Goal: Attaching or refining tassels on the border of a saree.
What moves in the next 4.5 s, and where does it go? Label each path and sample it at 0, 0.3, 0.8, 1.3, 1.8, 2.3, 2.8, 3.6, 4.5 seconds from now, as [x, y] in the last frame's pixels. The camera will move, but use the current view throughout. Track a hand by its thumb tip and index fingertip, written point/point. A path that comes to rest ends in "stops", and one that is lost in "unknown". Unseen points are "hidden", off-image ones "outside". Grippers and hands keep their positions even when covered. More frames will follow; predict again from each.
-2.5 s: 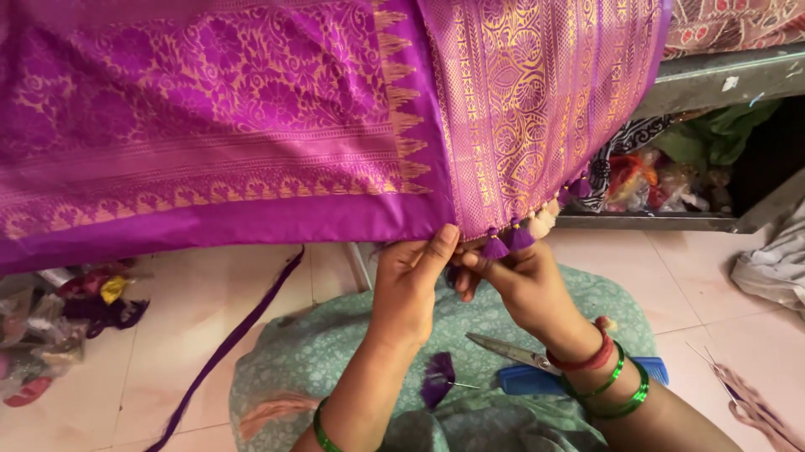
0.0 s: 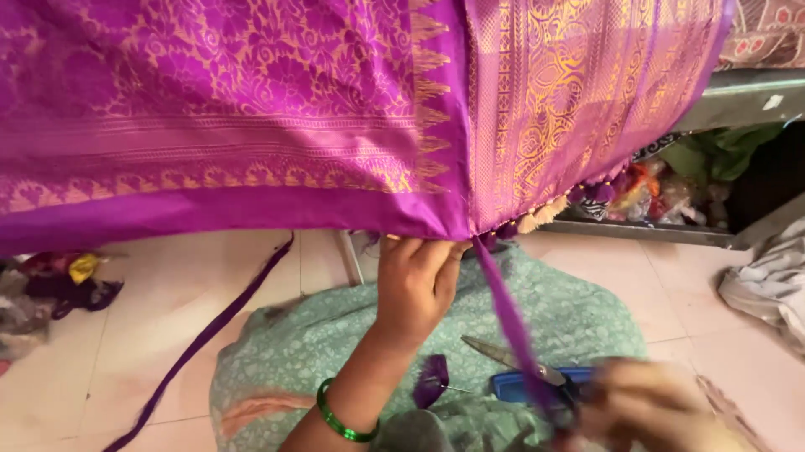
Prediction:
blue plastic comb: [566, 383] [566, 383] [566, 383] [564, 400] [595, 387] [558, 240] [526, 250] [442, 335] [442, 335]
short purple silk thread bundle: hidden [455, 274] [440, 270] [427, 249] [453, 259] [427, 265] [440, 254] [462, 261] hidden
left hand: [469, 241]/[469, 232] [451, 240]/[468, 243] [440, 223]/[448, 221] [439, 208]/[430, 225] [450, 205]/[454, 203] [452, 211]/[464, 219] [443, 210]/[454, 213] [461, 250]/[476, 254] [460, 258]/[450, 247]

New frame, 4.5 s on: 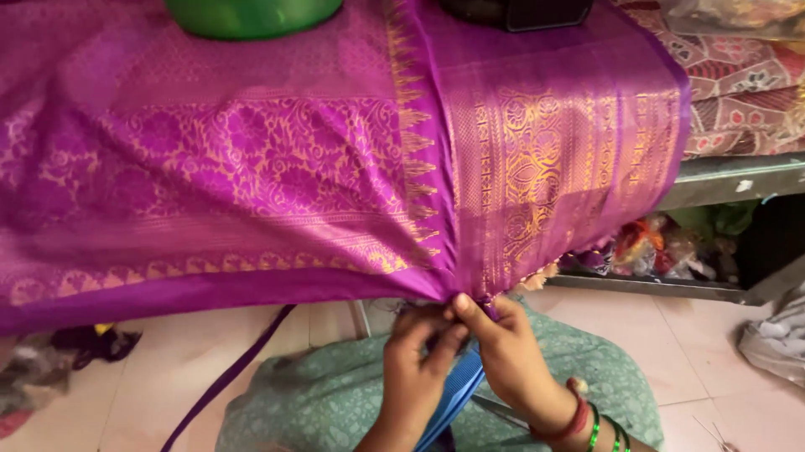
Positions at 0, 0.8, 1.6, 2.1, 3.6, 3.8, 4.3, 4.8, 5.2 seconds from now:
short purple silk thread bundle: hidden [452, 331] [450, 321] [449, 315] hidden hidden [439, 366] [443, 358] [446, 351]
left hand: [461, 327]/[451, 314] [456, 308]/[461, 298] [459, 304]/[469, 307] [439, 295]/[449, 297] [447, 315]/[454, 310] [437, 311]/[432, 296] [450, 312]/[456, 304] [434, 320]/[431, 312] [449, 312]/[453, 304]
right hand: [460, 305]/[449, 315] outside [475, 362]/[461, 349] [769, 298]/[754, 318] [442, 321]/[419, 309] [443, 287]/[437, 283] [474, 320]/[470, 305] [439, 293]/[426, 286] [464, 324]/[463, 303]

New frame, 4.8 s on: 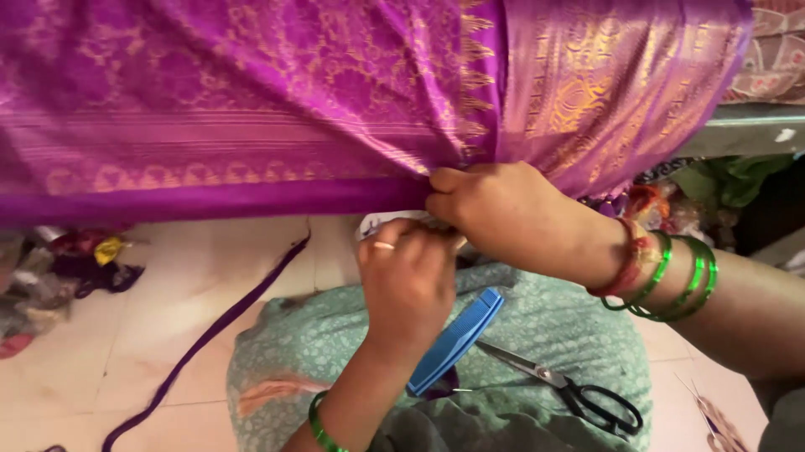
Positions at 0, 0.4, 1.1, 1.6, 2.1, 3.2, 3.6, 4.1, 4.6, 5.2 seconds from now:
short purple silk thread bundle: [457, 290] [460, 284] hidden hidden [461, 256] [465, 275] [467, 272] [471, 268] [476, 262] [476, 262]
left hand: [457, 244]/[456, 236] [467, 246]/[471, 239] [451, 245]/[453, 229] [470, 247]/[461, 242] [453, 238]/[446, 235] [458, 249]/[456, 247] [468, 255]/[468, 253] [483, 272]/[474, 258] [442, 250]/[448, 236] [448, 238]/[436, 239]
right hand: [464, 220]/[452, 212] [487, 252]/[487, 231] [459, 217]/[451, 211] [489, 240]/[480, 240] [478, 239]/[474, 240] [482, 257]/[467, 236] [493, 252]/[488, 239] [484, 259]/[481, 256] [492, 247]/[491, 234] [496, 248]/[483, 239]

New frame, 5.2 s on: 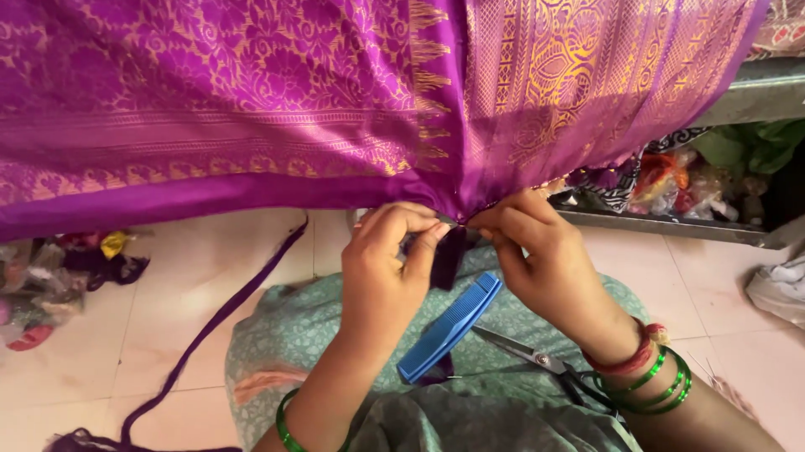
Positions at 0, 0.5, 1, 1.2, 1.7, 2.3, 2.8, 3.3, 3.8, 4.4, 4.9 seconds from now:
black-handled scissors: [553, 365] [553, 365] [553, 365] [553, 365] [553, 365] [553, 365] [553, 365] [616, 405] [559, 328] [569, 300] [564, 245]
short purple silk thread bundle: [449, 257] [449, 257] [449, 257] [449, 257] [449, 257] [449, 257] [449, 257] [449, 257] [428, 256] [406, 255] [423, 276]
piece of gold thread: [455, 225] [459, 227] [444, 218] [437, 214] [473, 235] [458, 235] [443, 229] [432, 215] [422, 220] hidden hidden
left hand: [440, 225]/[428, 227] [441, 227]/[435, 228] [465, 239]/[462, 231] [448, 236]/[449, 233] [464, 237]/[459, 233] [435, 227]/[430, 227] [445, 247]/[441, 244] [425, 230]/[417, 230] [411, 230]/[405, 233] [427, 199]/[426, 190] [444, 220]/[453, 217]
right hand: [495, 233]/[479, 223] [495, 238]/[484, 226] [487, 229]/[481, 209] [470, 234]/[464, 201] [487, 236]/[481, 222] [487, 235]/[494, 230] [486, 308]/[485, 299] outside/[642, 422] [593, 391]/[599, 376] [597, 361]/[610, 336] [605, 311]/[621, 268]

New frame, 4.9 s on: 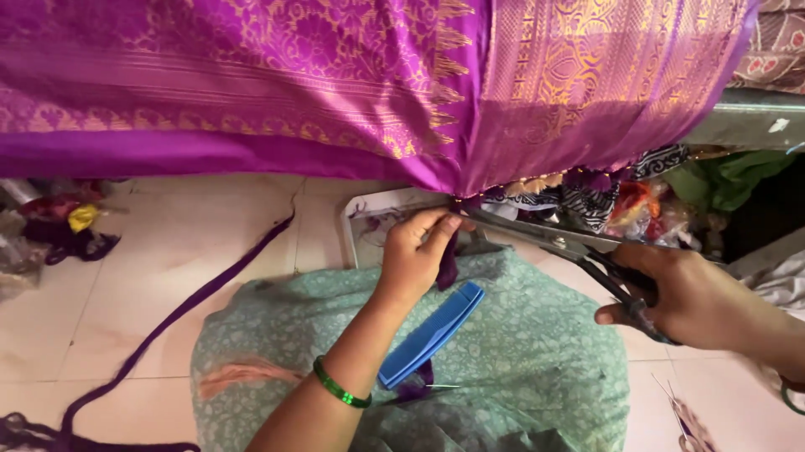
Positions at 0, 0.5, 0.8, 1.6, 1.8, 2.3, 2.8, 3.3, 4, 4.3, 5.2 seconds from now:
black-handled scissors: [572, 249] [528, 227] [533, 242] [571, 403] [571, 403] [571, 403] [571, 403] [571, 403] [571, 403] [560, 413] [684, 300]
short purple silk thread bundle: [448, 260] [448, 247] [443, 269] [472, 294] [428, 259] [458, 286] [468, 274] [481, 258] [597, 333] [607, 356] [607, 356]
left hand: [456, 218]/[463, 217] [455, 220]/[465, 222] [449, 232]/[457, 234] [463, 246]/[478, 251] [398, 224]/[412, 225] [460, 263]/[474, 270] [467, 230]/[467, 218] [463, 216]/[457, 194] [496, 220]/[500, 216] [501, 223]/[503, 219] [512, 238]/[509, 230]
right hand: [602, 317]/[618, 279] [547, 296]/[571, 237] [560, 306]/[584, 270] [488, 338]/[472, 314] [488, 317]/[480, 296] [470, 287]/[447, 284] [562, 226]/[546, 222] [502, 220]/[496, 199] [579, 376]/[567, 360] outside/[587, 429] [693, 380]/[702, 334]

